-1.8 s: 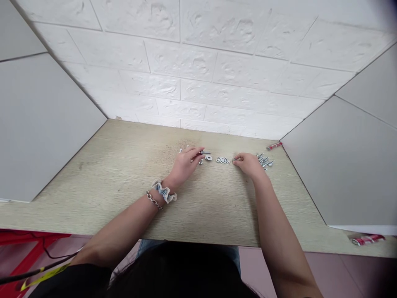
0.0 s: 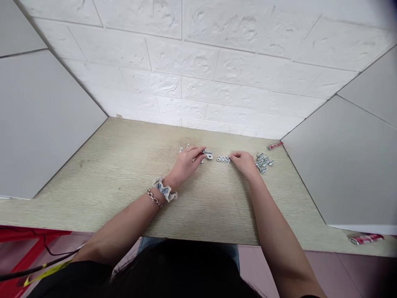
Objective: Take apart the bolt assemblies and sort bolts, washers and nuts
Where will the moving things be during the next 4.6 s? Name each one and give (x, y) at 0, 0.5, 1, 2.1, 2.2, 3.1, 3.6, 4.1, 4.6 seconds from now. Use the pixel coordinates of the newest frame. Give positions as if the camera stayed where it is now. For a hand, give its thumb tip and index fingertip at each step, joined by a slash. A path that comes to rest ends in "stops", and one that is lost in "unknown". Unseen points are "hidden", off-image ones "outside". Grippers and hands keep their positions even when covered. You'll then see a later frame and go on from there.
left hand: (205, 155)/(207, 149) (205, 155)/(207, 149) (205, 156)/(206, 149) (205, 156)/(207, 149) (205, 156)/(207, 149) (206, 155)/(207, 149) (206, 156)/(207, 149) (208, 159)/(210, 153) (208, 161)/(211, 157)
right hand: (231, 157)/(229, 159) (231, 157)/(229, 159) (230, 162)/(230, 156) (230, 163)/(229, 158) (230, 163)/(229, 158) (230, 163)/(229, 158) (227, 161)/(229, 154) (210, 156)/(207, 163) (208, 158)/(205, 163)

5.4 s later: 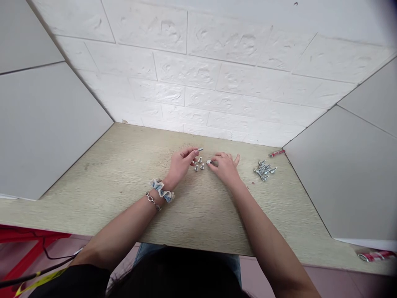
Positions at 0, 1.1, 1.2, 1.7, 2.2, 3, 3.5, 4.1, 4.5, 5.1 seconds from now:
left hand: (199, 151)/(200, 150) (200, 156)/(203, 159) (198, 156)/(203, 159) (204, 166)/(206, 168) (205, 167)/(206, 169) (206, 170)/(208, 172) (214, 174)/(219, 163) (211, 168)/(213, 164) (210, 168)/(208, 164) (213, 171)/(211, 166)
right hand: (209, 163)/(211, 164) (197, 174)/(196, 174) (193, 173)/(191, 169) (214, 154)/(213, 152) (261, 172)/(259, 171) (250, 169)/(253, 168) (215, 167)/(212, 166) (211, 159)/(207, 170) (209, 163)/(207, 167) (212, 166)/(212, 162)

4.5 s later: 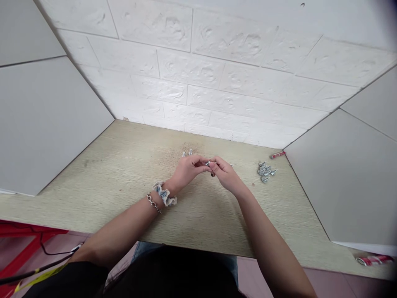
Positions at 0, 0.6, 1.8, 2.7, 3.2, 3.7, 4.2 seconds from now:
left hand: (211, 168)/(209, 164) (213, 171)/(211, 166) (212, 171)/(211, 164) (212, 170)/(211, 165) (209, 167)/(208, 163) (205, 162)/(203, 171) (207, 162)/(203, 173)
right hand: (209, 163)/(208, 167) (212, 166)/(213, 162) (216, 161)/(216, 166) (217, 156)/(216, 172) (212, 164)/(212, 162) (209, 167)/(206, 164) (210, 160)/(213, 176)

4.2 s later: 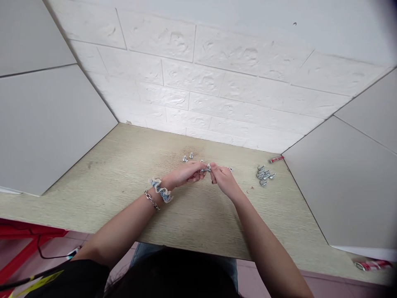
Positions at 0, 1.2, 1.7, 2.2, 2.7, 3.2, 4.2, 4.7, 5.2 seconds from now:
silver bolt: (205, 171) (204, 170) (204, 169) (204, 172) (203, 169) (204, 172) (206, 162) (208, 170) (207, 165)
left hand: (208, 165)/(204, 176) (208, 167)/(203, 177) (206, 168)/(203, 175) (209, 169)/(202, 178) (207, 168)/(201, 175) (210, 168)/(203, 179) (205, 160)/(208, 164) (209, 164)/(209, 171) (208, 163)/(209, 168)
right hand: (211, 163)/(213, 179) (210, 163)/(211, 179) (207, 171)/(206, 167) (208, 165)/(209, 179) (207, 172)/(206, 166) (208, 164)/(211, 180) (212, 163)/(208, 164) (203, 172)/(202, 167) (207, 167)/(208, 163)

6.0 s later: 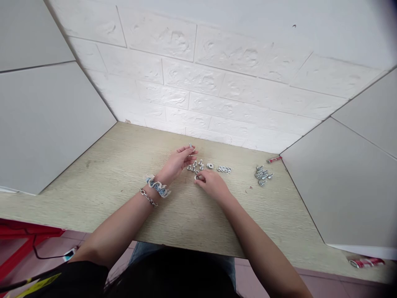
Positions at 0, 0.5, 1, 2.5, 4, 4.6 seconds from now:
silver bolt: (191, 147) (192, 148) (192, 148) (197, 150) (199, 153) (204, 158)
left hand: (194, 149)/(195, 149) (196, 150)/(196, 150) (194, 148)/(195, 147) (200, 153)/(201, 153) (202, 155)/(203, 156) (207, 162)/(207, 164)
right hand: (197, 181)/(197, 181) (200, 180)/(199, 181) (198, 180)/(200, 180) (212, 161)/(210, 163) (238, 174)/(238, 178) (236, 175)/(234, 176)

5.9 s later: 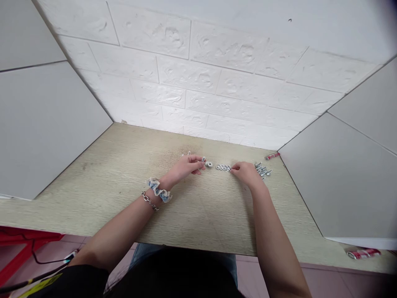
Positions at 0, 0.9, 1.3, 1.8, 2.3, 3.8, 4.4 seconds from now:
silver bolt: (203, 160) (206, 175) (200, 175) hidden hidden hidden hidden
silver bolt with nut and washers: hidden hidden (259, 171) (230, 160) (210, 162) stops
left hand: (206, 164)/(207, 164) (208, 178)/(208, 180) (200, 177)/(200, 181) (208, 175)/(206, 169) (210, 168)/(211, 160) stops
right hand: (232, 171)/(231, 171) (261, 171)/(260, 170) (258, 172)/(259, 172) (233, 158)/(232, 162) (215, 158)/(213, 163) (215, 158)/(209, 166) (212, 160)/(207, 168)

